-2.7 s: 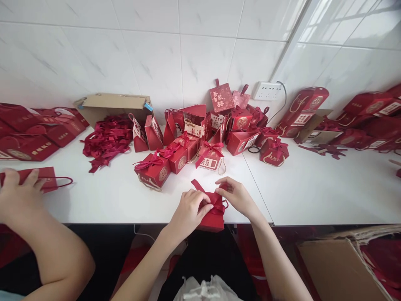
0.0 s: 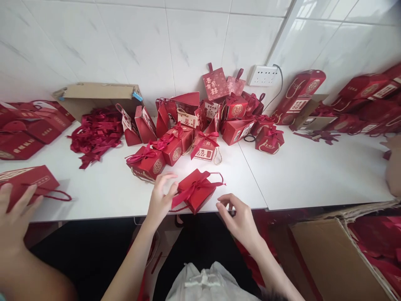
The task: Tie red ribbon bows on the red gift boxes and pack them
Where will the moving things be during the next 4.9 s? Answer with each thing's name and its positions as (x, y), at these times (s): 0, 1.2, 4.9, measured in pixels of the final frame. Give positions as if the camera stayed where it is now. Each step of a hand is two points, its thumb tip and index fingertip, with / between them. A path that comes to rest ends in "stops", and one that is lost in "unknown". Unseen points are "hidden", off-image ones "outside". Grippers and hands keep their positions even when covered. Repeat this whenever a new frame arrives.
red gift box with ribbon bow: (197, 191) (201, 187) (185, 199)
left hand: (176, 181)/(176, 177) (199, 183)/(201, 182) (92, 149)/(84, 142)
right hand: (216, 205)/(215, 205) (201, 218)/(199, 217) (218, 191)/(218, 199)

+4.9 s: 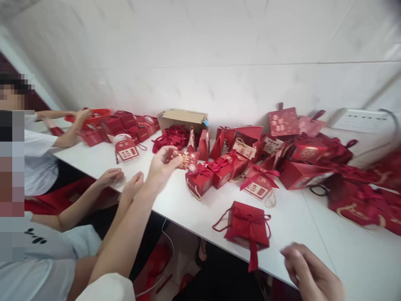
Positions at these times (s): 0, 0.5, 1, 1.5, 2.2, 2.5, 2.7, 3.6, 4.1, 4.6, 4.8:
flat red and gold snack packet: (184, 159) (258, 212) (255, 215) (255, 213) (255, 218) (255, 222) (255, 221) (255, 224) (184, 178) (159, 182) (158, 181)
left hand: (182, 157)/(176, 150) (238, 199)/(233, 204) (244, 211)/(246, 209) (247, 210)/(248, 209) (252, 217)/(249, 227) (252, 217)/(251, 228) (251, 218)/(249, 231) (261, 233)/(255, 231) (188, 181)/(187, 189) (161, 179)/(152, 175) (172, 189)/(170, 184)
right hand: (282, 242)/(276, 251) (262, 209)/(259, 219) (258, 211)/(254, 221) (260, 208)/(250, 217) (257, 209)/(251, 224) (258, 211)/(255, 232) (258, 211)/(259, 240) (271, 219)/(266, 248) (302, 244)/(277, 252) unknown

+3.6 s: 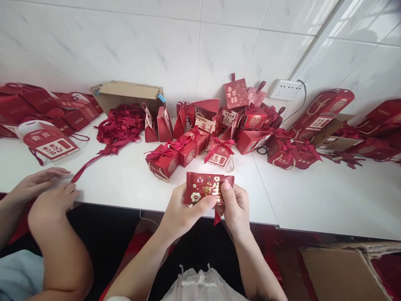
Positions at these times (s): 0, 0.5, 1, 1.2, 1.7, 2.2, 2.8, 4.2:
red gift box with ribbon bow: (219, 211) (219, 211) (219, 211) (219, 211) (216, 190) (219, 189) stops
flat red and gold snack packet: (209, 190) (138, 166) (112, 178) (107, 177) hidden hidden hidden hidden
left hand: (216, 196)/(212, 196) (144, 168)/(146, 177) (114, 174)/(101, 172) (130, 181)/(126, 176) (201, 194)/(196, 204) (205, 208)/(205, 211) (218, 185)/(218, 184) (205, 177)/(197, 186)
right hand: (223, 182)/(222, 206) (248, 194)/(233, 206) unknown

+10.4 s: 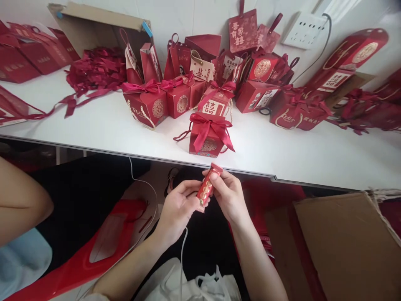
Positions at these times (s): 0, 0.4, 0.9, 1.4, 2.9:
slim red and gold wrapped candy: (209, 185) (209, 183) (192, 187) (187, 190) (158, 199)
left hand: (203, 197)/(203, 187) (190, 179)/(192, 174) (184, 156)/(189, 162) (177, 155)/(186, 166) (147, 166)/(168, 178)
right hand: (211, 174)/(203, 176) (215, 189)/(216, 182) (189, 213)/(199, 198) (181, 223)/(195, 205) (146, 243)/(169, 218)

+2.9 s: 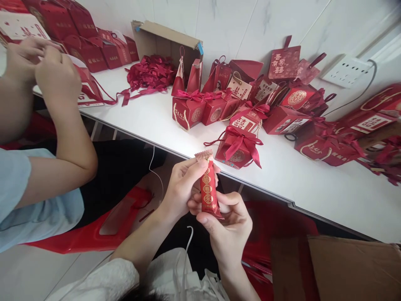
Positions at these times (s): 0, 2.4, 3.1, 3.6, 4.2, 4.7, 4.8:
red gift box with ribbon bow: (237, 148) (237, 148) (237, 148) (237, 150) (350, 203) outside outside
left hand: (205, 159)/(214, 173) (216, 205)/(214, 207) (235, 129)/(223, 137) (234, 126)/(229, 135) (337, 264)/(356, 282) (300, 176)/(289, 175) (289, 187)/(290, 179)
right hand: (199, 216)/(216, 202) (255, 199)/(238, 203) (254, 137)/(255, 149) (244, 155)/(257, 129) (323, 214)/outside outside outside

